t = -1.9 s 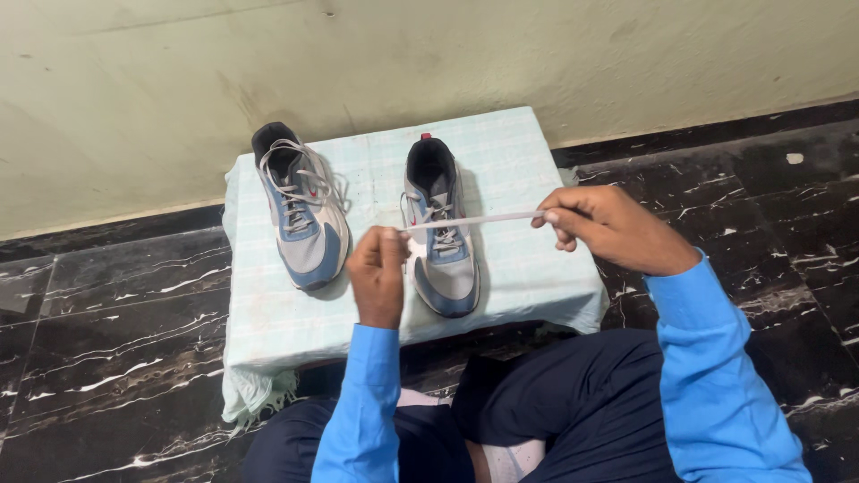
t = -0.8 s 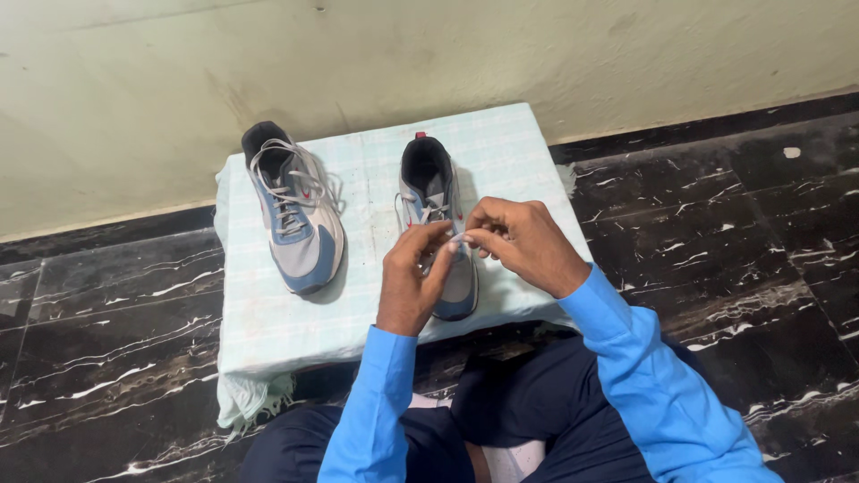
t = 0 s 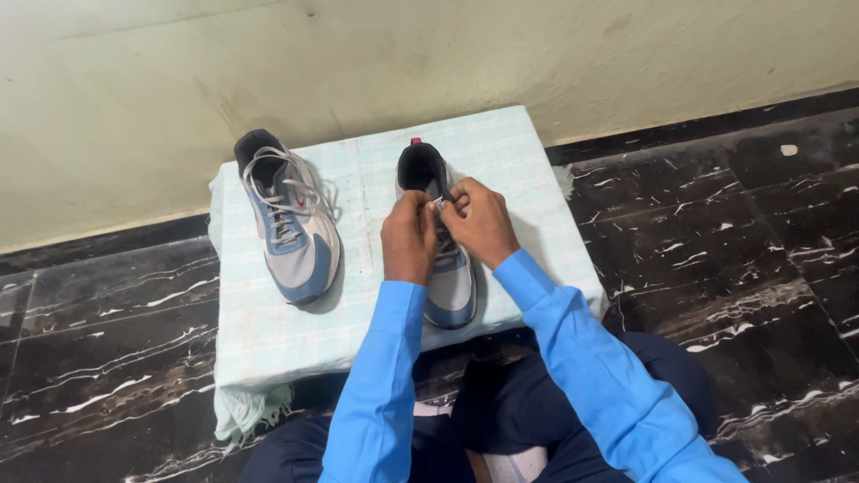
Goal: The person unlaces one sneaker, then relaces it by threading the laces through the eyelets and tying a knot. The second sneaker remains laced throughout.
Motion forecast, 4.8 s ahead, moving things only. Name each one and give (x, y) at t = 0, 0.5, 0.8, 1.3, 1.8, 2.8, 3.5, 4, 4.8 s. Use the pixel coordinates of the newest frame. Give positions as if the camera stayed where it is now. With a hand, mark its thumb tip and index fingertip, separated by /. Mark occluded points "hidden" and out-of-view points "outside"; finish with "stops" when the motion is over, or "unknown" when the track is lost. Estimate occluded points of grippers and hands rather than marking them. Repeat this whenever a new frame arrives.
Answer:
light grey shoelace: (439, 205) (448, 206) (449, 206) (452, 203) (454, 200) (485, 185) (519, 195) (431, 178) (298, 196)
left hand: (429, 201)/(425, 200) (441, 205)/(439, 209) (447, 208)/(438, 211) (448, 207)/(441, 201) (448, 200)/(444, 195) (452, 257)/(384, 225) (400, 230)/(363, 199) (388, 215)/(385, 220) (353, 192)/(335, 167)
right hand: (443, 205)/(452, 199) (453, 208)/(448, 200) (452, 210)/(446, 200) (450, 208)/(447, 199) (459, 198)/(456, 198) (576, 168)/(571, 167) (631, 128)/(622, 118) (425, 126)/(427, 124) (450, 282)/(485, 228)

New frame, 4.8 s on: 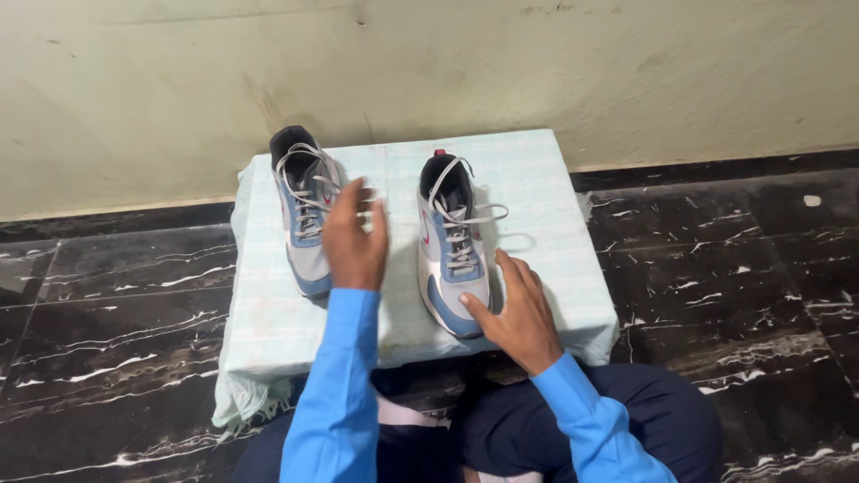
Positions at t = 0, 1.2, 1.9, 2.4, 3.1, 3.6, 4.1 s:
grey and blue sneaker: (454, 246) (361, 212) (314, 217) stops
grey and blue sneaker: (306, 213) (231, 236) (403, 260) (459, 250) stops
light grey shoelace: (309, 186) (309, 186) (309, 186) (309, 186) (309, 186) (309, 186) (465, 209)
left hand: (378, 203)/(364, 178) (242, 260)/(208, 266) (402, 280)/(369, 277) (444, 276)/(437, 266) (439, 273)/(436, 259) (444, 272)/(439, 259) (460, 279)/(433, 259)
right hand: (463, 297)/(501, 248) (374, 228)/(394, 205) (441, 270)/(441, 240) (509, 262)/(505, 243) (504, 263)/(499, 253) (501, 244)/(502, 226) (480, 209)/(485, 216)

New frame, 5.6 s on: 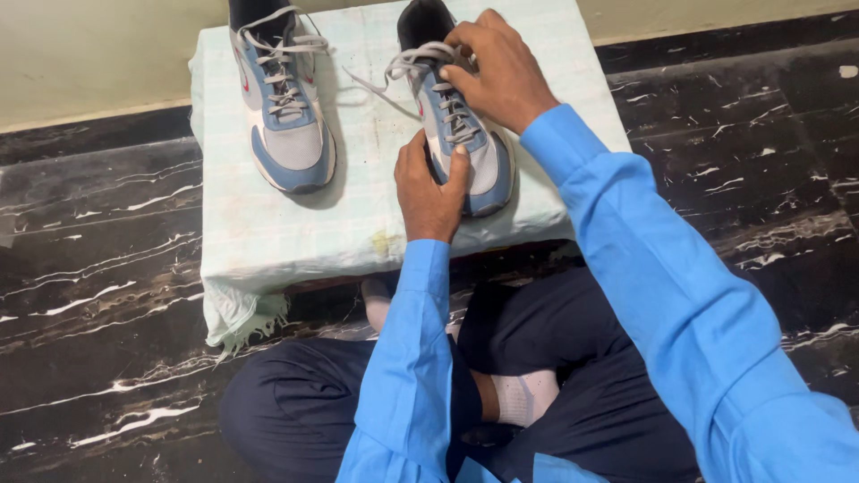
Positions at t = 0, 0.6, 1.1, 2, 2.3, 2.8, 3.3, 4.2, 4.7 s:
grey and blue sneaker: (455, 111) (452, 110) (453, 113) (452, 109) (453, 112) (461, 115) (462, 119) (470, 125) (468, 130)
light grey shoelace: (427, 64) (463, 68) (407, 73) (443, 85) (445, 87) (459, 80) (457, 101) (440, 86) (463, 97)
left hand: (462, 152)/(427, 131) (460, 154)/(425, 131) (458, 155)/(422, 131) (458, 155)/(422, 132) (459, 153)/(419, 128) (447, 83)/(455, 56) (447, 80)/(455, 69) (459, 89)/(444, 69) (470, 109)/(447, 91)
right hand: (451, 68)/(456, 48) outside/(569, 4) (412, 80)/(413, 56) (489, 79)/(479, 77) (481, 77)/(468, 64) (471, 74)/(455, 54) (474, 78)/(462, 51) (453, 68)/(457, 65) (468, 110)/(484, 110)

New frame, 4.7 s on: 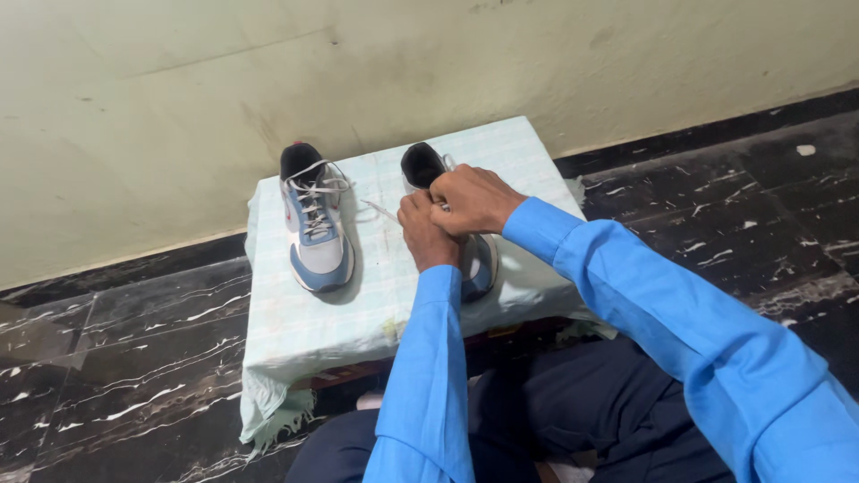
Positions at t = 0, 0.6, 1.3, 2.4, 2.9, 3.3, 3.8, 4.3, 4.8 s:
light grey shoelace: (444, 203) (452, 204) (461, 226) (447, 217) (456, 209) (440, 212) (442, 211) (437, 177) (434, 194)
left hand: (452, 211)/(434, 199) (450, 212)/(430, 199) (453, 209)/(431, 201) (457, 213)/(418, 190) (455, 212)/(413, 191) (454, 211)/(405, 185) stops
right hand: (443, 211)/(457, 210) (464, 252)/(482, 254) (482, 200)/(488, 197) (435, 174)/(441, 171) (447, 109)/(456, 106) (435, 215)/(453, 211) (442, 224)/(449, 219) (461, 116)/(461, 80) (433, 205)/(439, 198)

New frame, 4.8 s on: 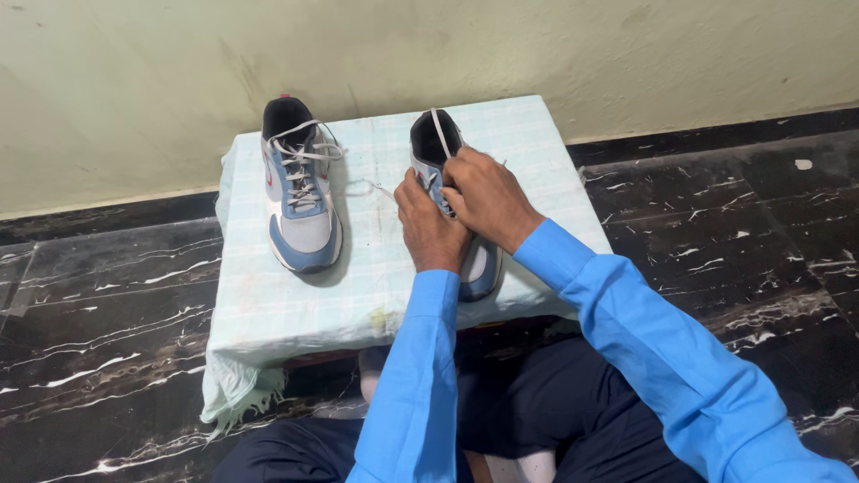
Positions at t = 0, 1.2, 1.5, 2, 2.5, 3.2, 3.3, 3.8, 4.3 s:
light grey shoelace: (447, 181) (450, 197) (458, 209) (464, 232) (510, 225) (452, 207) (457, 208) (527, 252) (453, 210)
left hand: (469, 196)/(413, 172) (455, 204)/(423, 162) (452, 211)/(421, 157) (466, 206)/(417, 160) (470, 204)/(416, 161) (465, 207)/(419, 164) (460, 205)/(419, 161) (476, 206)/(415, 166) (446, 194)/(421, 164)
right hand: (447, 194)/(454, 187) (457, 209)/(466, 210) (455, 222)/(466, 216) (489, 253)/(479, 252) (593, 247)/(595, 257) (450, 201)/(460, 199) (460, 212)/(471, 212) (543, 152)/(545, 157) (460, 188)/(450, 175)

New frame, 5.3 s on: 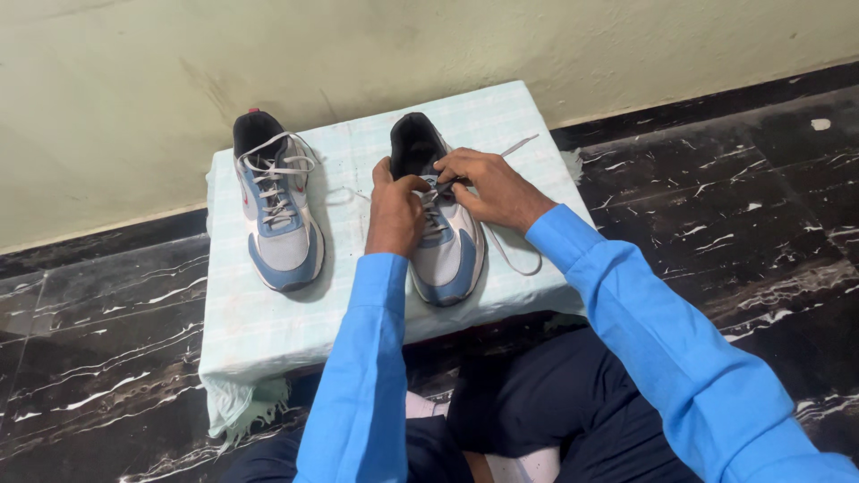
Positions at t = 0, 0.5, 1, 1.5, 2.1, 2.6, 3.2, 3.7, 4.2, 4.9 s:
light grey shoelace: (435, 204) (435, 204) (421, 189) (416, 194) (410, 219) (421, 222) (405, 215) (406, 266) (414, 242) (411, 243)
left hand: (410, 197)/(424, 184) (406, 189)/(411, 185) (434, 198)/(411, 186) (434, 204)/(411, 182) (438, 202)/(413, 188) (438, 210)/(417, 189) (438, 206)/(415, 191) (442, 203)/(417, 189) stops
right hand: (456, 189)/(445, 181) (457, 189)/(446, 180) (437, 198)/(433, 190) (421, 194)/(428, 189) (430, 197)/(428, 195) (435, 215)/(432, 205) (433, 221)/(432, 211) (427, 265)/(414, 252) (435, 208)/(431, 195) (429, 205)/(423, 194)

